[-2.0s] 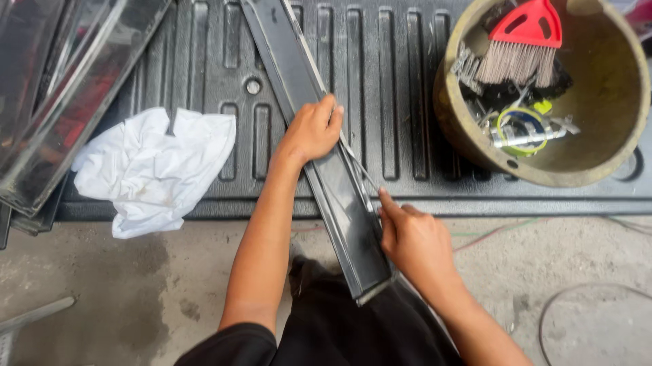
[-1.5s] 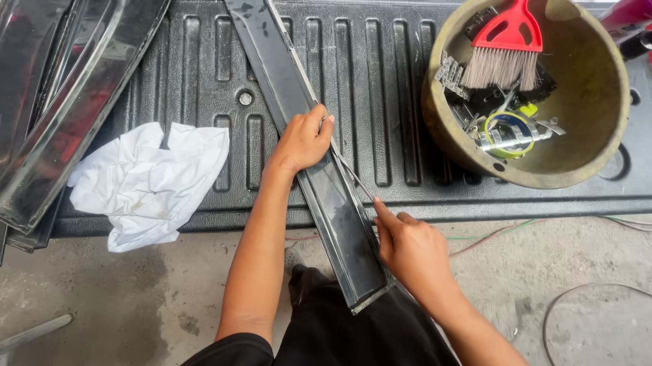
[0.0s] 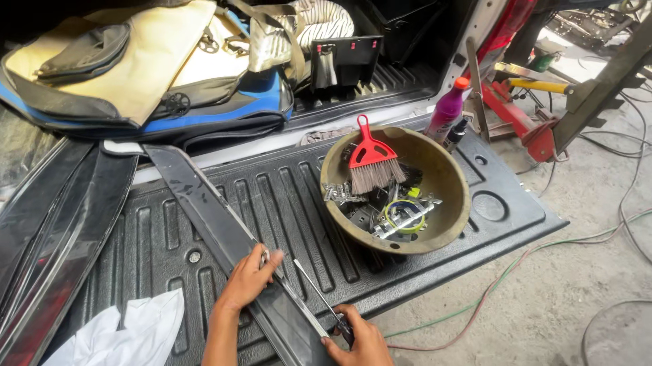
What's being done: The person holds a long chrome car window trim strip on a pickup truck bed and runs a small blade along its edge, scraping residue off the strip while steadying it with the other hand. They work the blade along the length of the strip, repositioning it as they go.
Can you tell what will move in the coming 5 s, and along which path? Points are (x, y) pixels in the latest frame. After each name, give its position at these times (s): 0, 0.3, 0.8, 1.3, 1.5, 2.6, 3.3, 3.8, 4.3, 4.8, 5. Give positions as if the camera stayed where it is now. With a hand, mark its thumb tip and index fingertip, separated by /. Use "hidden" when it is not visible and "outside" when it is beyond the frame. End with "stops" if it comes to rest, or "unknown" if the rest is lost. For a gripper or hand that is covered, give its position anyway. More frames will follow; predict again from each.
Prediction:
black-handled flat screwdriver: (328, 305) (325, 325) (339, 337) (332, 324) (336, 326) (337, 319) (340, 314) (336, 315) (331, 314) (330, 311) (334, 315)
left hand: (279, 257)/(268, 264) (284, 275)/(266, 264) (288, 262)/(274, 262) (283, 257)/(271, 255) stops
right hand: (325, 341)/(334, 310) (325, 355)/(332, 326) (348, 362)/(349, 339) (343, 344)/(340, 329) (346, 345)/(341, 330) (349, 339)/(341, 322) (350, 334)/(342, 317) (348, 337)/(341, 318) (344, 337)/(338, 315) stops

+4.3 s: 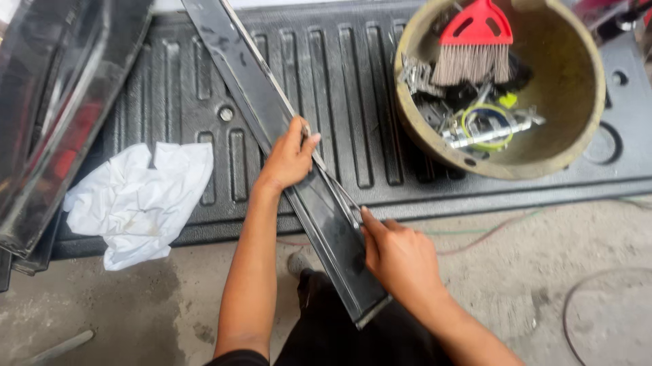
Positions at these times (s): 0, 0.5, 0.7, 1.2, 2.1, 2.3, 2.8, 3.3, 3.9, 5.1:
long dark window trim strip with chrome edge: (285, 137) (286, 137) (285, 137) (285, 136) (286, 136) (282, 138) (281, 143) (289, 148) (299, 140) (300, 139)
black-handled flat screwdriver: (361, 210) (360, 207) (364, 211) (365, 212) (360, 203) (360, 206) (365, 219) (372, 245) (387, 219) (401, 214)
left hand: (318, 136)/(307, 133) (318, 134)/(307, 132) (317, 136)/(307, 134) (316, 135)/(306, 130) (318, 131)/(307, 127) (315, 131)/(304, 129) (313, 149)/(299, 136) (320, 139)/(305, 135) (333, 135)/(312, 108) (336, 132)/(328, 124)
right hand: (368, 235)/(367, 213) (367, 232)/(365, 210) (367, 231)/(365, 209) (368, 230)/(365, 207) (371, 223)/(365, 203) (368, 225)/(362, 202) (355, 250)/(379, 198) (377, 267)/(382, 221) (394, 242)/(390, 218) (401, 237)/(405, 208)

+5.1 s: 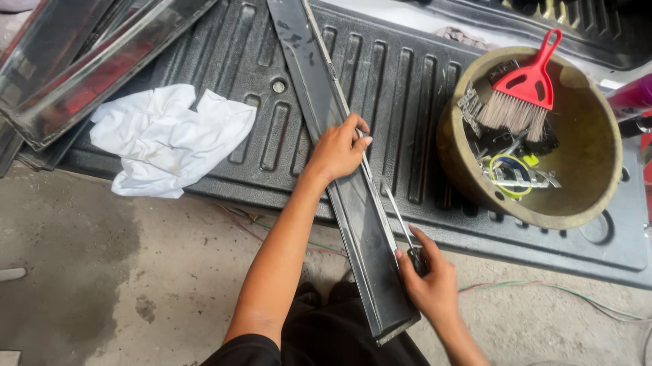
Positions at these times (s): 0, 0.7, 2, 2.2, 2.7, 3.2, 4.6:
black-handled flat screwdriver: (406, 234) (395, 258) (408, 230) (404, 226) (402, 223) (403, 221) (399, 240)
left hand: (369, 140)/(363, 130) (371, 144)/(379, 129) (365, 138)/(375, 118) (361, 141)/(375, 117) (359, 141)/(374, 117) (360, 139)/(373, 120) (376, 166)/(368, 143)
right hand: (400, 256)/(411, 229) (394, 278)/(398, 257) (410, 249)/(408, 228) (409, 249)/(407, 229) (407, 249)/(406, 227) (409, 245)/(408, 224) (385, 260)/(408, 234)

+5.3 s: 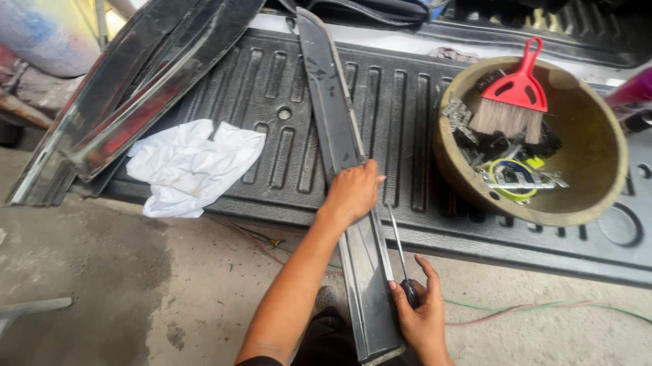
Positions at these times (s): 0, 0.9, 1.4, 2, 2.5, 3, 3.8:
black-handled flat screwdriver: (402, 262) (412, 262) (397, 272) (397, 245) (395, 239) stops
left hand: (382, 176)/(369, 176) (390, 172)/(377, 172) (377, 166)/(369, 168) (370, 165)/(360, 168) stops
right hand: (392, 285)/(416, 256) (401, 282)/(420, 256) (403, 294)/(403, 273) (402, 272)/(399, 248) (401, 267)/(398, 243) (406, 264)/(400, 239) (404, 260)/(400, 236)

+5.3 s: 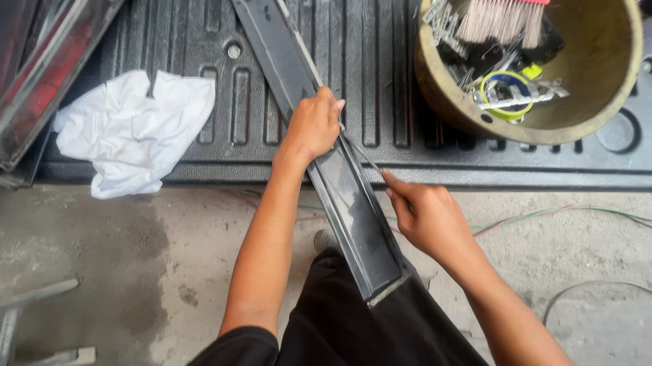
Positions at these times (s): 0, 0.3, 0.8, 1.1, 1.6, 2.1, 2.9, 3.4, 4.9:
black-handled flat screwdriver: (382, 173) (385, 178) (385, 175) (383, 169) (377, 169) (377, 165) (382, 199) (378, 215) (372, 177)
left hand: (341, 102)/(330, 104) (343, 102)/(332, 105) (345, 103)/(334, 105) (343, 101)/(333, 105) (344, 103)/(334, 108) (344, 100)/(334, 105) (327, 116)/(316, 109) (318, 93)/(306, 90) (321, 91)/(309, 92)
right hand: (391, 193)/(382, 174) (391, 191)/(382, 170) (393, 191)/(384, 172) (392, 189)/(384, 168) (387, 193)/(379, 172) (388, 186)/(380, 166) (372, 220)/(379, 200) (373, 236)/(382, 214) (378, 201)/(377, 179)

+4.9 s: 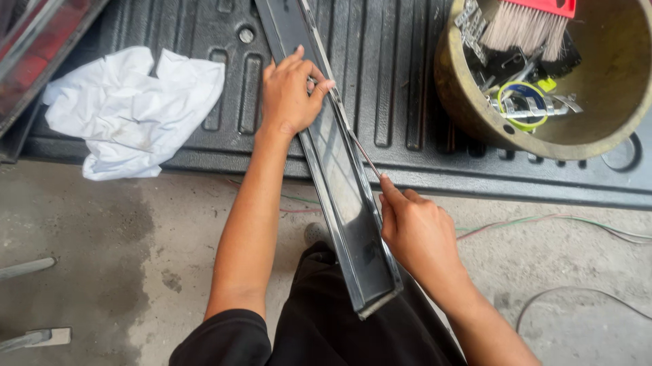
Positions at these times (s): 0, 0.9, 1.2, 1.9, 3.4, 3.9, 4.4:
right hand: (386, 203)/(385, 181) (388, 195)/(385, 172) stops

